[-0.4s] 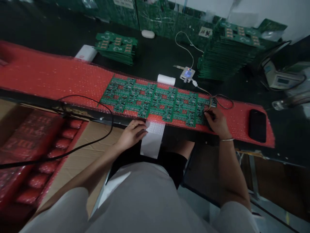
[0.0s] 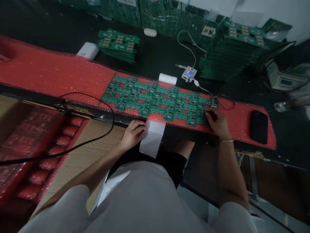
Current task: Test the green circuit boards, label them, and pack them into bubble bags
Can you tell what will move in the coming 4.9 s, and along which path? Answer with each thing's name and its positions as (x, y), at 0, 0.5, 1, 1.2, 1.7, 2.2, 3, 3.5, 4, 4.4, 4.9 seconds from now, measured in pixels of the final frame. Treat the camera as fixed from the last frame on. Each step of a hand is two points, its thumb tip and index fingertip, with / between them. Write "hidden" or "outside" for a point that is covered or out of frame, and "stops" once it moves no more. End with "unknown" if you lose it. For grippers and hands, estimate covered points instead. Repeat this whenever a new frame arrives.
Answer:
test probe with thin wires: (208, 110) (209, 109) (216, 109) (216, 108) (217, 100) (198, 87) (196, 88) (194, 90) (195, 88) (198, 86) (198, 86)
left hand: (145, 129)/(147, 131) (192, 107)/(192, 109) (200, 104)/(201, 107) (201, 104)/(201, 107) (202, 114)/(201, 110) (170, 139)/(177, 130) (149, 129)/(150, 127) (148, 131)/(150, 130) (154, 124)/(155, 125) (188, 98)/(189, 101) (190, 97)/(190, 98)
right hand: (207, 113)/(206, 111) (208, 112)/(207, 111) (215, 110)/(213, 109) (215, 110)/(213, 109) (217, 101)/(216, 103) (194, 90)/(195, 91) (193, 91)/(193, 93) (193, 91)/(194, 93) (193, 91)/(193, 93) (196, 88)/(196, 91) (196, 88)/(196, 91)

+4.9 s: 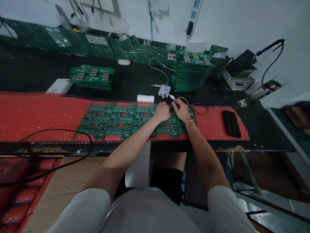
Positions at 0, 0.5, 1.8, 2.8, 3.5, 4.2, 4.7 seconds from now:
test probe with thin wires: (174, 101) (176, 116) (173, 123) (173, 122) (167, 118) stops
left hand: (169, 111)/(170, 112) (168, 118)/(171, 116) (136, 153)/(139, 154) (172, 132)/(172, 132) (169, 148)/(171, 139) (131, 153)/(135, 149) (139, 153)/(140, 152)
right hand: (172, 102)/(174, 105) (174, 116)/(176, 118) (171, 125)/(174, 127) (172, 124)/(173, 126) (167, 121)/(166, 121) (165, 123)/(162, 124) (165, 123)/(163, 122)

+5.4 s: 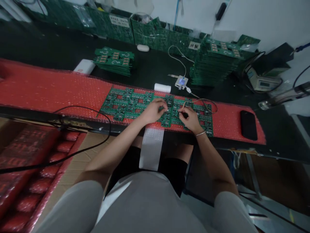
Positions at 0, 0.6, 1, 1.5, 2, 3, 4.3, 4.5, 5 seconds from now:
test probe with thin wires: (181, 110) (184, 109) (187, 106) (168, 91) (167, 92) (168, 92) (166, 108) (164, 110) (164, 111)
white label strip: (152, 149) (152, 149) (152, 149) (152, 149) (149, 147) (151, 142) (151, 142) (151, 142) (152, 145)
left hand: (165, 109)/(167, 111) (175, 105)/(176, 108) (176, 109)/(177, 108) (172, 126)/(174, 115) (147, 137)/(150, 135) (155, 124)/(157, 126) (161, 106)/(168, 103) (153, 110)/(161, 103) (154, 139)/(156, 137)
right hand: (180, 113)/(179, 113) (184, 111)/(183, 111) (185, 108)/(184, 106) (166, 91)/(169, 95) (166, 92)/(168, 96) (166, 93)/(168, 96) (165, 108)/(168, 112) (163, 111)/(166, 114) (162, 113)/(165, 115)

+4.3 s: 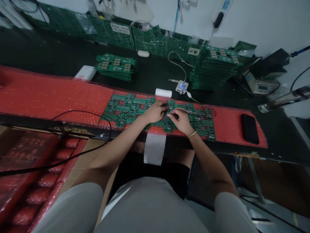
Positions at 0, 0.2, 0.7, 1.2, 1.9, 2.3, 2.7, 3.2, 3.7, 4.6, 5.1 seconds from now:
test probe with thin wires: (169, 113) (167, 116) (166, 117) (167, 117) (167, 117) (167, 116) (168, 115) (161, 112) (159, 112) (160, 111) (163, 109)
white label strip: (155, 148) (155, 148) (156, 152) (157, 151) (157, 152) (157, 152) (157, 152) (157, 152) (153, 157) (157, 151) (154, 152)
left hand: (163, 111)/(170, 108) (156, 116)/(164, 109) (157, 145)/(159, 143) (159, 144)/(161, 146) (163, 128)/(164, 130) (165, 126)/(166, 127) (168, 136)/(168, 129) (167, 138)/(168, 129) (162, 146)/(163, 145) (162, 145)/(163, 145) (154, 115)/(156, 117)
right hand: (168, 114)/(171, 117) (165, 117)/(168, 119) (164, 118)/(167, 120) (165, 118)/(168, 120) (165, 118)/(167, 120) (165, 117)/(167, 120) (165, 115)/(167, 118) (160, 114)/(158, 115) (160, 114)/(157, 114) (159, 114)/(158, 114) (164, 110)/(162, 111)

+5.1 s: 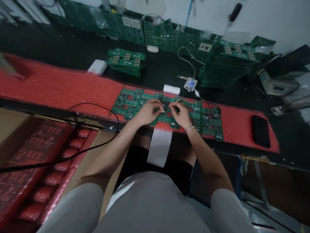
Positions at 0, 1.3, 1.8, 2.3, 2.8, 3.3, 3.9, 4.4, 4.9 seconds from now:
test probe with thin wires: (171, 105) (170, 96) (156, 90) (156, 91) (157, 91) (156, 91) (156, 91) (156, 91) (152, 107)
left hand: (162, 111)/(163, 113) (168, 115)/(167, 108) (160, 132)/(163, 122) (161, 139)/(163, 136) (168, 143)/(169, 141) (168, 143)/(169, 144) (152, 100)/(153, 102) (152, 102)/(156, 101) (149, 106)/(155, 104)
right hand: (171, 106)/(170, 107) (168, 96)/(168, 99) (153, 89)/(157, 94) (154, 92)/(156, 94) (155, 92)/(157, 94) (155, 92)/(156, 94) (155, 92)/(155, 93) (155, 92)/(155, 94) (150, 107)/(153, 110)

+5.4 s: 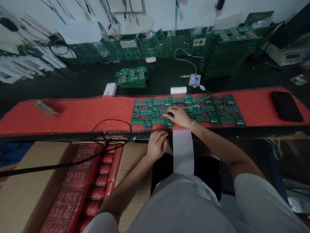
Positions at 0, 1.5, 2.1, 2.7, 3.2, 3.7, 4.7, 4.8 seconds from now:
test probe with thin wires: (165, 113) (165, 113) (165, 112) (165, 111) (158, 109) stops
left hand: (165, 138)/(170, 134) (174, 139)/(175, 140) (165, 123)/(166, 124) (170, 130)/(171, 126) (170, 131)/(170, 125) (169, 131)/(170, 125) (174, 138)/(176, 139) (167, 131)/(169, 132)
right hand: (163, 115)/(166, 116) (163, 114)/(167, 116) (163, 114)/(166, 116) (163, 112)/(165, 114) (158, 112)/(157, 113) (158, 113)/(156, 114) (158, 112)/(157, 113) (159, 111)/(158, 112)

